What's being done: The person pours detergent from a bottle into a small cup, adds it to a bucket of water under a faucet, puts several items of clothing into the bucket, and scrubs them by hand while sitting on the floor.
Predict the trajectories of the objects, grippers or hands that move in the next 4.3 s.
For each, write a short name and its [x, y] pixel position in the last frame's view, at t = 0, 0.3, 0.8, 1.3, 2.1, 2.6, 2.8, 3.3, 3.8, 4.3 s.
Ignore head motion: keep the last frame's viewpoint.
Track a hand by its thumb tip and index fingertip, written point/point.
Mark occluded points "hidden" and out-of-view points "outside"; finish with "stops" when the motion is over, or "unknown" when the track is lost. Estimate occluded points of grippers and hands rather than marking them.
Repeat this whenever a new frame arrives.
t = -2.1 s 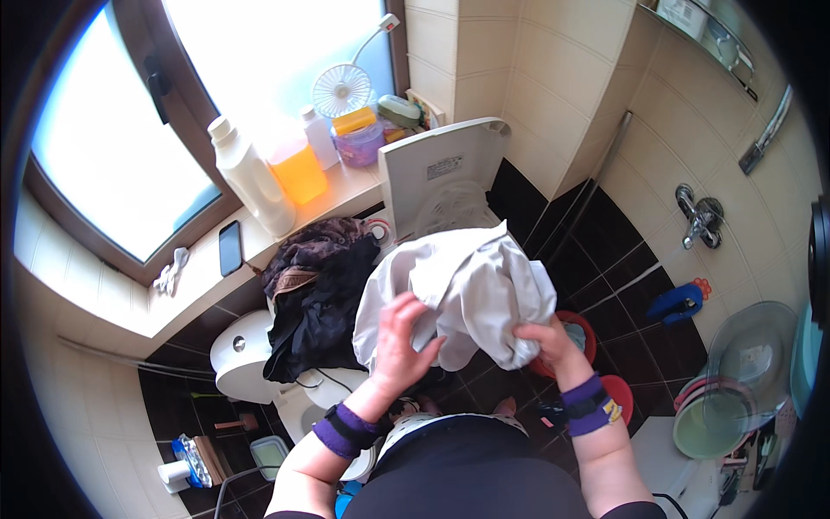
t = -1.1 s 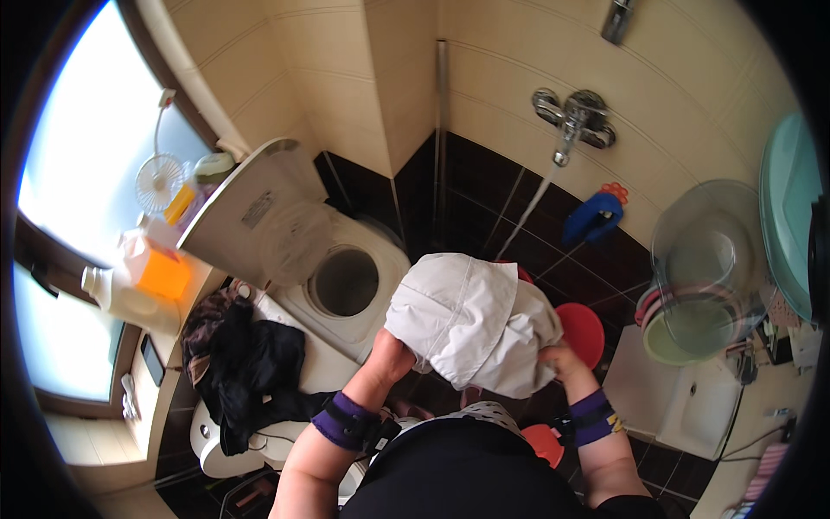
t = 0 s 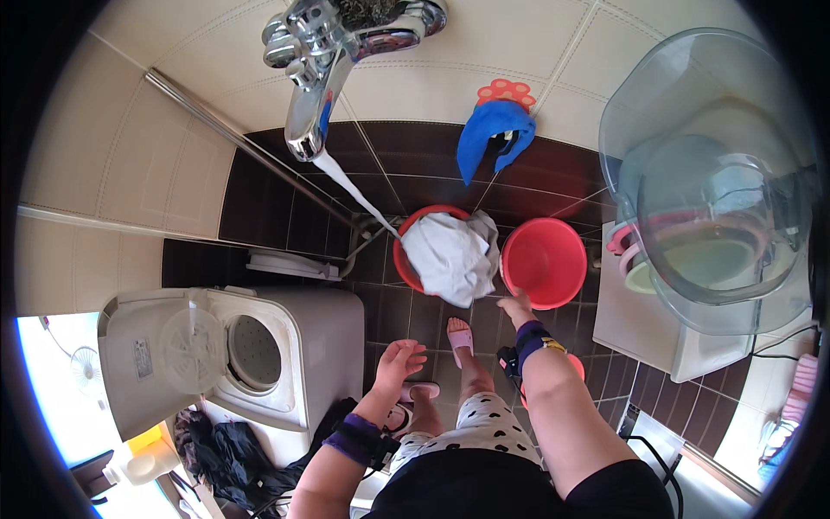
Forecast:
black drawstring trousers: [244, 470] [244, 470] [244, 470] [244, 470] [250, 483] [260, 469] [265, 476] stops
white toilet lid: outside outside outside outside outside outside outside outside [282, 511] [343, 510]
left hand: [408, 344]/[414, 344] [403, 360]/[407, 359] [336, 401]/[340, 396] [248, 477]/[232, 475] [273, 488]/[258, 480] [257, 510]/[249, 508] outside outside outside outside
right hand: [494, 300]/[505, 284] [493, 337]/[496, 326] [452, 340]/[452, 328] [312, 395]/[306, 385] [251, 450]/[250, 439] [265, 449]/[250, 425] [264, 448]/[255, 423] [264, 497]/[258, 494] outside outside

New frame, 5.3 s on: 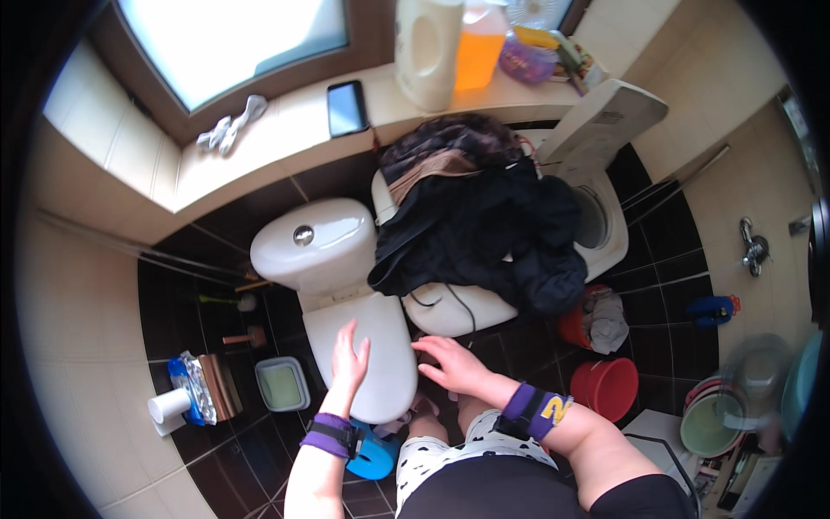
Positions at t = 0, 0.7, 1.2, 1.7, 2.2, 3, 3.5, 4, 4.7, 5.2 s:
black drawstring trousers: [467, 247] [467, 260] [436, 316] [307, 319] [283, 324] [280, 289] [351, 309] [355, 309] [345, 308] [345, 308]
black garment with white tag: [534, 208] [534, 208] [493, 234] [448, 224] [447, 232] [445, 238] [446, 248] [445, 243] [428, 226] [378, 327]
purple-brown patterned garment: [447, 147] [447, 147] [447, 147] [447, 147] [447, 147] [447, 147] [447, 147] [447, 147] [464, 161] [427, 250]
left hand: [368, 344]/[354, 324] [422, 308]/[412, 293] [377, 370]/[379, 345] [165, 369]/[174, 331] [173, 322]/[174, 286] [274, 290]/[262, 271] [345, 316]/[345, 310] [347, 325]/[324, 314] [422, 263]/[392, 246] [381, 332]/[385, 320]
right hand: [425, 368]/[419, 346] [513, 275]/[540, 224] [520, 247]/[524, 248] [484, 240]/[466, 238] [489, 241]/[479, 242] [477, 258]/[470, 260] [481, 274]/[473, 275] [483, 260]/[487, 251] [452, 217]/[461, 175] [413, 354]/[406, 319]

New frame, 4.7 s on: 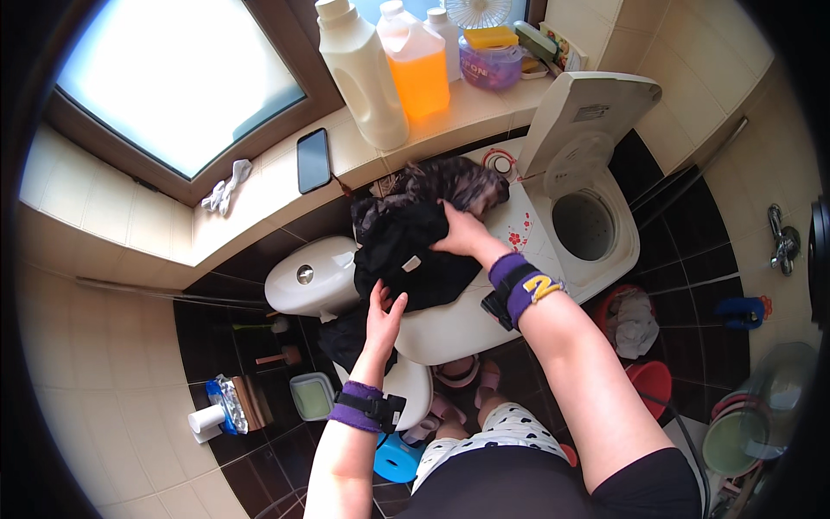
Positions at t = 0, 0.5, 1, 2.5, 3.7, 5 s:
black garment with white tag: [412, 257] [364, 357] [345, 412] [397, 323] hidden hidden
purple-brown patterned garment: [441, 188] [392, 293] [357, 397] [343, 330] [422, 375] hidden
left hand: [403, 297]/[379, 280] [369, 361]/[377, 348] [344, 421]/[355, 413] [369, 355]/[360, 333] [524, 384]/[530, 361] [598, 339]/[608, 325]
right hand: [433, 248]/[442, 201] [392, 382]/[385, 351] [388, 407]/[382, 388] [384, 352]/[395, 333] [573, 397]/[576, 389] [634, 339]/[652, 340]

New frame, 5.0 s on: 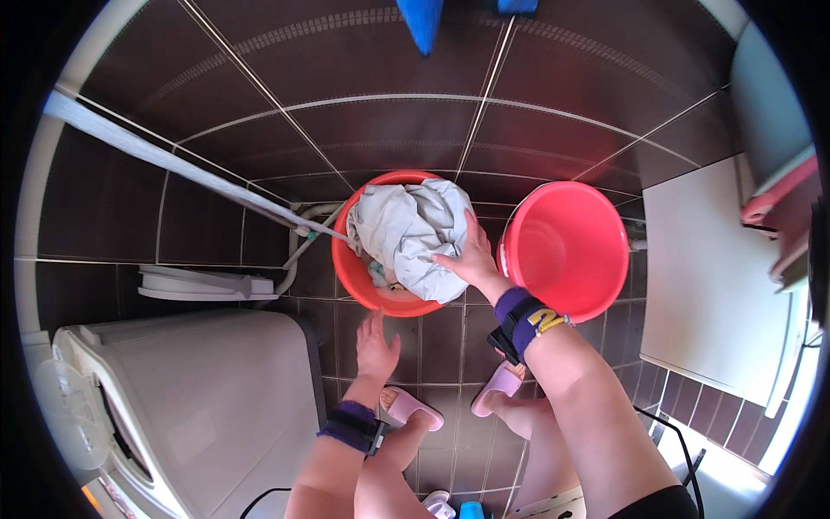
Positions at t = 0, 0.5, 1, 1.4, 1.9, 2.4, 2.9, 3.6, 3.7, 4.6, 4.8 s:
white garment: [412, 236] [398, 247] [400, 250] [396, 255] [403, 253] [399, 256] [397, 255] [403, 257] [402, 258] [401, 250] [400, 250]
left hand: [395, 337]/[380, 307] [350, 279]/[328, 258] [356, 278]/[335, 256] stops
right hand: [437, 257]/[466, 211] [424, 291]/[394, 255] [427, 289]/[399, 267] [430, 262]/[385, 239] [422, 250]/[393, 243] [452, 278]/[407, 275] [433, 271]/[412, 269] [423, 254]/[389, 249] [422, 256]/[388, 250] [453, 263]/[422, 265] [434, 266]/[413, 261]

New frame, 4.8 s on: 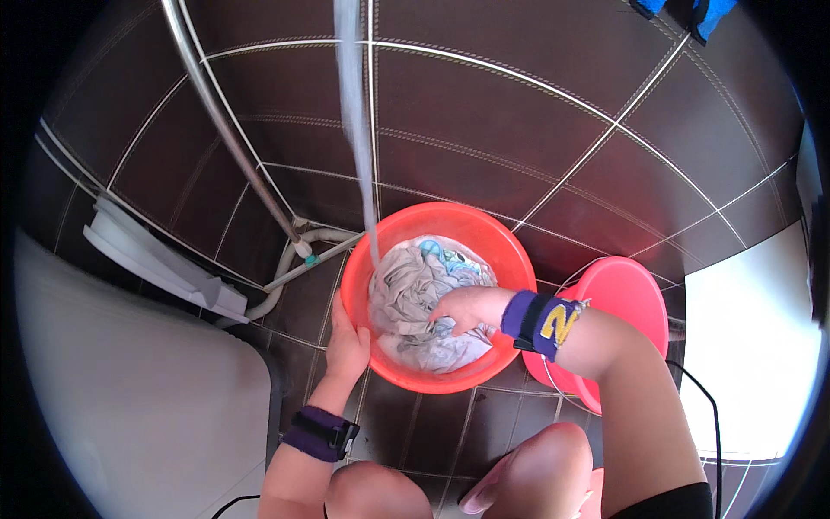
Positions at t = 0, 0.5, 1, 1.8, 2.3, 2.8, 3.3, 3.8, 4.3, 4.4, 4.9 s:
white garment: [425, 304] [446, 287] stops
left hand: [361, 328]/[334, 291] [389, 393]/[352, 353] outside unknown
right hand: [459, 333]/[432, 322] [498, 408]/[477, 378] [733, 489]/[731, 449] unknown

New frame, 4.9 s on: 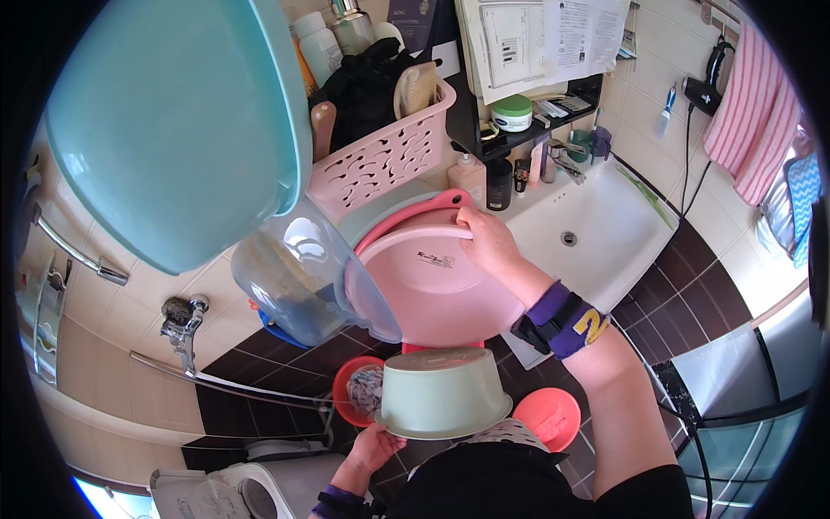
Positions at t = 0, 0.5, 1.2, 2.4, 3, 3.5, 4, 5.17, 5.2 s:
pale green basin: [442, 394] [432, 413] [456, 434] [462, 433] [469, 444] [485, 451] [437, 462] [457, 468] [459, 464]
light pink basin: [437, 280] [502, 314] [539, 412] [468, 435] [503, 435] [515, 441] [509, 431] [534, 421] [534, 421]
left hand: [383, 424]/[397, 420] [369, 429]/[385, 427] [426, 423]/[436, 426] [410, 469]/[399, 461] [445, 476]/[430, 470] [458, 472]/[446, 470] [424, 486]/[417, 482] [440, 499]/[434, 492] [440, 497]/[434, 491]
right hand: [467, 238]/[466, 226] [562, 288]/[566, 280] [582, 439]/[588, 440] [510, 461]/[508, 462] [536, 457]/[535, 460] [544, 457]/[542, 458] [522, 442]/[528, 445] [533, 455]/[522, 464] [536, 454]/[523, 465]

